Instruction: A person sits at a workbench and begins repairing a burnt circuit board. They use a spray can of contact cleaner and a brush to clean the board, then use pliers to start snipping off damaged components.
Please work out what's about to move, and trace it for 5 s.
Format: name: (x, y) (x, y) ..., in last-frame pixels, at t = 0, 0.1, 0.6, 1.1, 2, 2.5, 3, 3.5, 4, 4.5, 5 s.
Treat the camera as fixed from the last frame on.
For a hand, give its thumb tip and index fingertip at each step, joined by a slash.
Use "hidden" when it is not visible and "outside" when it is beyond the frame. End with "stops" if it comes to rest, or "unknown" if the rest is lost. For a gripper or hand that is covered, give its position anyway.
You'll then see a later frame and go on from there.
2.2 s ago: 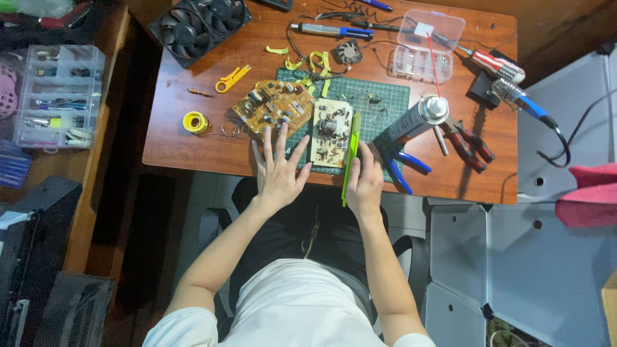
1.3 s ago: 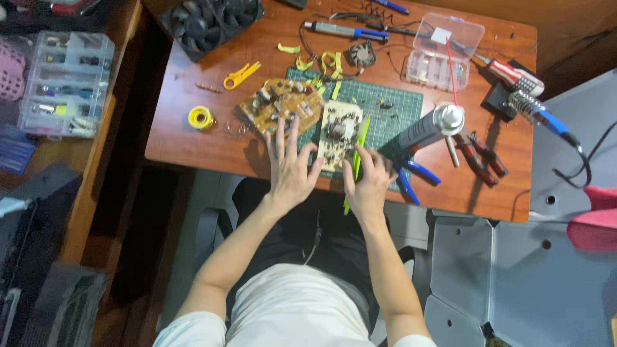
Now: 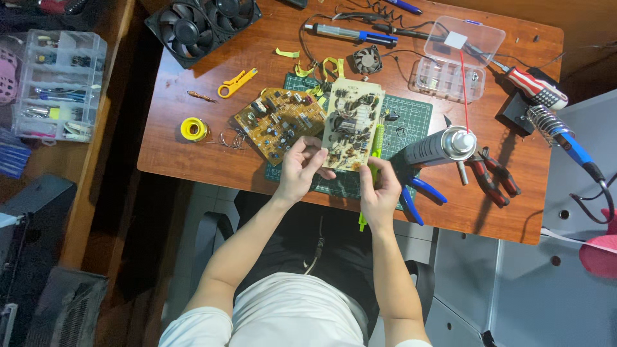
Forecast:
cream circuit board: (351, 125) (350, 125) (335, 120) (339, 123) (332, 121) (341, 122) (349, 129) (341, 125) (336, 123) (344, 127) (354, 128)
lime green toothbrush: (372, 173) (373, 173) (362, 186) (401, 201) (392, 204) (393, 201) (392, 198) (396, 203) (360, 173) (342, 165) (342, 165)
right hand: (365, 165)/(365, 158) (365, 165)/(364, 159) (366, 181)/(370, 167) (383, 182)/(377, 170) (375, 176)/(374, 175) (367, 180)/(368, 172) (367, 177)/(362, 172) (375, 176)/(370, 172) (366, 164)/(362, 146) (351, 152)/(353, 149) (353, 150)/(356, 152)

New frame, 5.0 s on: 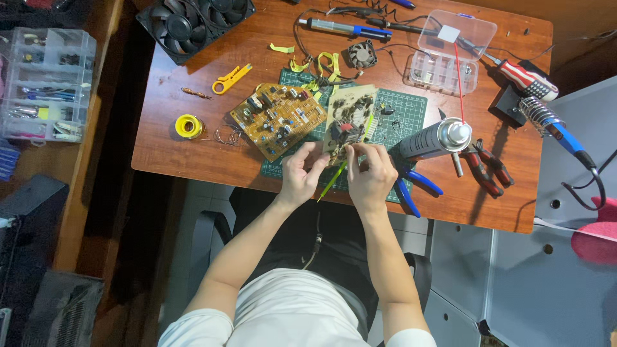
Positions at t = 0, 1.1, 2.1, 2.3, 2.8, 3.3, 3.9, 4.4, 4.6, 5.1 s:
cream circuit board: (350, 123) (349, 125) (325, 113) stops
spray can with red straw: (436, 140) (436, 140) (436, 140) (436, 140) (436, 140) (437, 136) (384, 203) (399, 197) (388, 209) (387, 215)
left hand: (328, 153)/(329, 151) (327, 154)/(324, 158) (317, 148)/(315, 146) stops
right hand: (350, 144)/(353, 146) (355, 150)/(354, 154) (377, 106)/(377, 111) (383, 106)/(382, 108) (361, 155)/(361, 152) (418, 127)/(483, 123) (374, 195)/(423, 169) (409, 183)/(448, 163) (371, 196)/(417, 172) (369, 206)/(400, 188)

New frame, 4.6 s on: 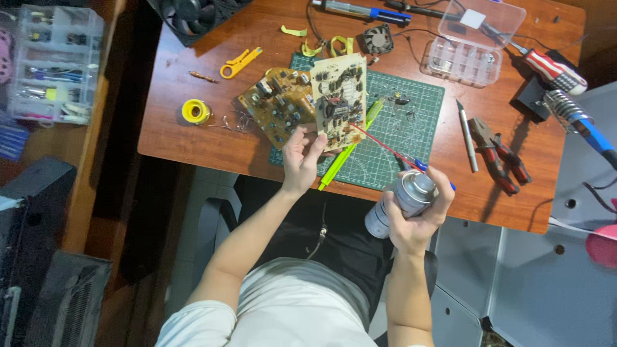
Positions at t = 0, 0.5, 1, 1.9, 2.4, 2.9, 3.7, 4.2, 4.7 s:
spray can with red straw: (399, 203) (398, 209) (395, 210) (395, 211) (395, 210) (395, 211) (400, 212) (471, 134) (462, 119)
right hand: (382, 189)/(433, 166) (379, 199)/(413, 182) (378, 200)/(409, 182) (377, 200)/(407, 184) (376, 200)/(405, 186) (374, 203)/(402, 188) (384, 203)/(415, 187) (456, 121)/(541, 112) (444, 110)/(522, 96)

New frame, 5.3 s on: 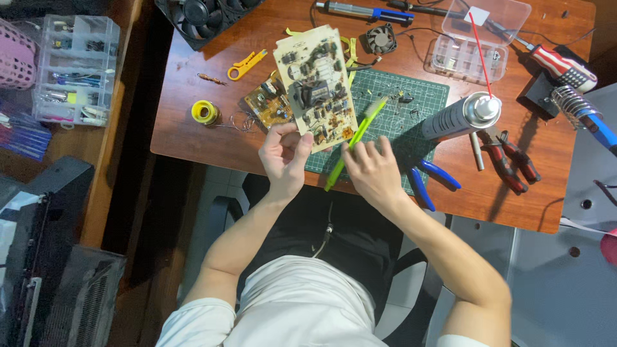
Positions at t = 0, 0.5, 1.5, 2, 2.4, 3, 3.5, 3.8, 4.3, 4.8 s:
cream circuit board: (316, 89) (316, 88) (348, 109) (355, 118) (354, 122) (359, 131) (350, 124) stops
lime green toothbrush: (355, 142) (389, 145) (410, 173) (427, 176) (426, 171) (430, 174) (416, 185) (410, 184) (409, 183) (409, 178)
left hand: (310, 136)/(304, 128) (309, 132)/(307, 126) (334, 142)/(331, 134) (334, 142)/(334, 139) (335, 143)/(335, 142) (343, 147)/(339, 120) (333, 145)/(329, 124) (330, 144)/(326, 124) stops
right hand: (352, 158)/(345, 150) (383, 147)/(378, 149) (387, 155)/(388, 144) (404, 162)/(391, 154) (400, 161)/(389, 154) (405, 163)/(392, 156) (385, 164)/(382, 165) (382, 159)/(376, 163) stops

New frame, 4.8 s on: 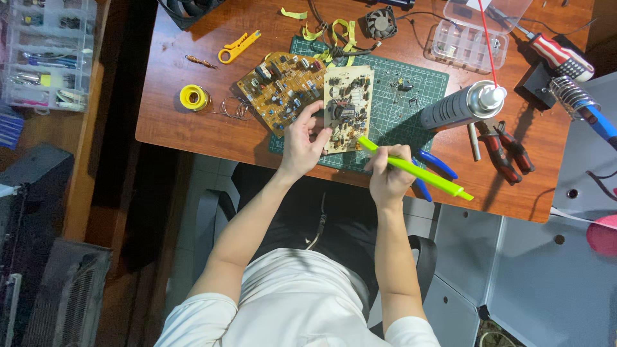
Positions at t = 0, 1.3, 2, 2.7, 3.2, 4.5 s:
right hand: (385, 147)/(377, 156) (375, 144)/(371, 148) (367, 145)/(365, 151) (376, 142)/(373, 148) (374, 142)/(371, 149) (366, 145)/(366, 155)

